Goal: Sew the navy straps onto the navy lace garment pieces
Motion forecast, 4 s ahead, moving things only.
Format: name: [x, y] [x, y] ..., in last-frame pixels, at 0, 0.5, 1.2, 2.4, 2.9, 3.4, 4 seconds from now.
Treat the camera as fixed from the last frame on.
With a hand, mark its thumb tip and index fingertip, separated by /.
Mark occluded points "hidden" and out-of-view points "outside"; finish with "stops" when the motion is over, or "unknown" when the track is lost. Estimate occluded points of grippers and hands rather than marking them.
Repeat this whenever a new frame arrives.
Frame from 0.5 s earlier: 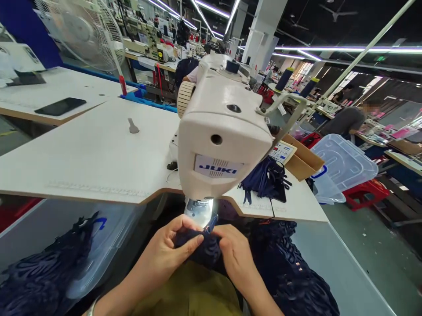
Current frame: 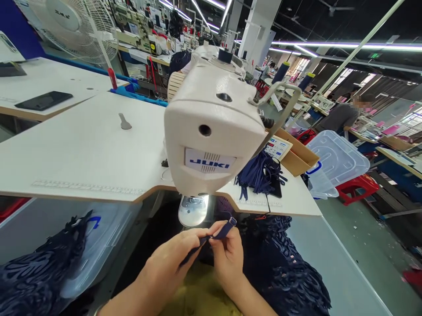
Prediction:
navy lace garment piece: [201, 252] [202, 254] [193, 237] [199, 225] [199, 225] [199, 221] [197, 218]
navy strap with slider: [223, 231] [224, 236] [207, 205] [206, 201] [209, 200] hidden hidden
left hand: [198, 252]/[206, 248] [196, 254]/[202, 249] [189, 232]/[184, 218] [183, 228]/[202, 220] [184, 230]/[201, 220] [196, 222]/[202, 209] [198, 219]/[203, 206]
right hand: [213, 238]/[210, 236] [215, 241]/[212, 246] [202, 218]/[201, 217] [208, 199]/[207, 201] [204, 203]/[204, 201] unknown

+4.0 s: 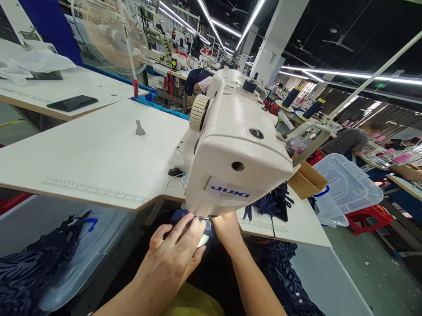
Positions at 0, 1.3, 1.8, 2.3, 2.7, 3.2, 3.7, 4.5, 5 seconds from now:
navy lace garment piece: [201, 239] hidden [200, 276] [203, 279] [202, 264] [192, 302] [193, 260] [203, 251] [204, 250]

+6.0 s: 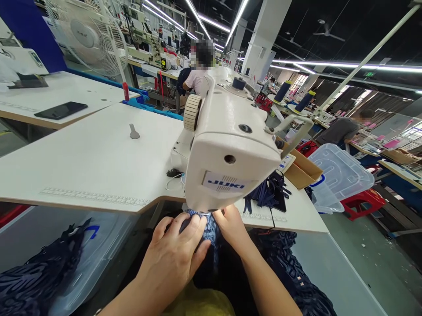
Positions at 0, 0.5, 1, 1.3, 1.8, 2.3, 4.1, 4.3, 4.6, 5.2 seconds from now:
navy lace garment piece: [210, 239] [207, 245] [209, 245] [209, 244] [209, 243] [206, 242] hidden [210, 253] [198, 261] [195, 264]
navy strap with slider: hidden hidden hidden hidden hidden hidden [269, 192] [266, 201] [232, 207] [225, 203]
left hand: [206, 238]/[207, 220] [193, 246]/[210, 231] [196, 244]/[209, 224] [196, 242]/[209, 222] stops
right hand: [216, 208]/[214, 209] [214, 213]/[214, 212] [218, 210]/[217, 210] [217, 209]/[214, 209] [218, 209]/[215, 209] [216, 209]/[212, 209] [268, 190]/[269, 193] [268, 192]/[267, 196] [229, 208]/[228, 207] [213, 213]/[215, 210]

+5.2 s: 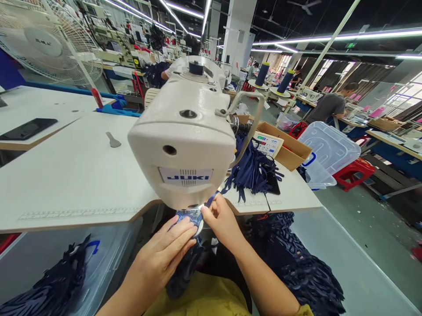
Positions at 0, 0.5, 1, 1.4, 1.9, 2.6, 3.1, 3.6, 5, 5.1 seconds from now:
navy lace garment piece: [186, 262] [187, 257] [193, 252] [194, 253] [197, 251] [195, 248] [194, 254] stops
navy strap with slider: [214, 197] [209, 204] hidden hidden hidden hidden hidden hidden hidden hidden
left hand: [189, 245]/[196, 230] [189, 241]/[199, 229] [193, 238]/[201, 227] [195, 230]/[199, 218] [196, 229]/[199, 215] [195, 229]/[198, 214] [195, 230]/[195, 216] [197, 232]/[199, 218] [192, 229]/[196, 215] [194, 230]/[199, 216]
right hand: [202, 209]/[205, 206] [202, 209]/[205, 205] [203, 204]/[204, 204] [200, 195]/[195, 194] [198, 194]/[194, 194] [199, 195]/[194, 195] [197, 197]/[191, 194] [197, 198]/[188, 188] unknown

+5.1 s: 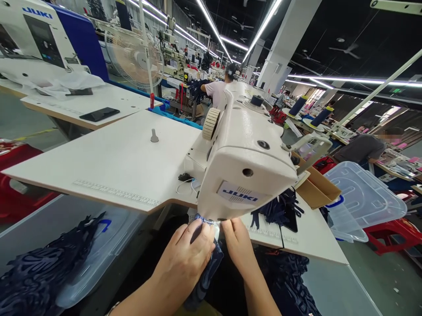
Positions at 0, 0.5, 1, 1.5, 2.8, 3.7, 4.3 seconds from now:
navy lace garment piece: [210, 268] [216, 284] [200, 263] [213, 259] [221, 247] [210, 231] [209, 230]
left hand: [211, 242]/[218, 228] [211, 265]/[214, 263] [194, 244]/[198, 231] [209, 244]/[220, 232] [220, 264]/[216, 228] [192, 249]/[216, 239] [189, 248]/[215, 235]
right hand: [225, 220]/[221, 226] [221, 262]/[218, 266] [213, 229]/[209, 228] [222, 223]/[223, 223] [256, 237]/[260, 243] [223, 230]/[221, 219] [224, 226]/[216, 231]

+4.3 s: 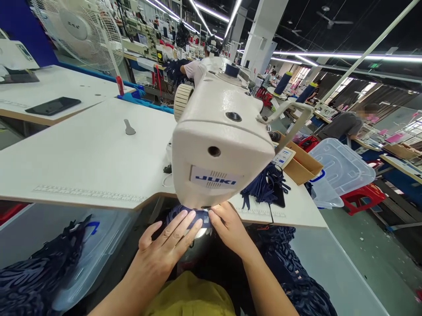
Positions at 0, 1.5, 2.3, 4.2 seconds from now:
navy lace garment piece: [196, 219] [192, 219] [196, 220] [198, 255]
left hand: [177, 240]/[202, 224] [178, 240]/[198, 222] [186, 243]/[202, 223] [169, 231]/[168, 230]
right hand: [212, 213]/[205, 219] [210, 210]/[201, 215] [212, 209]/[210, 207] [215, 237]/[210, 235]

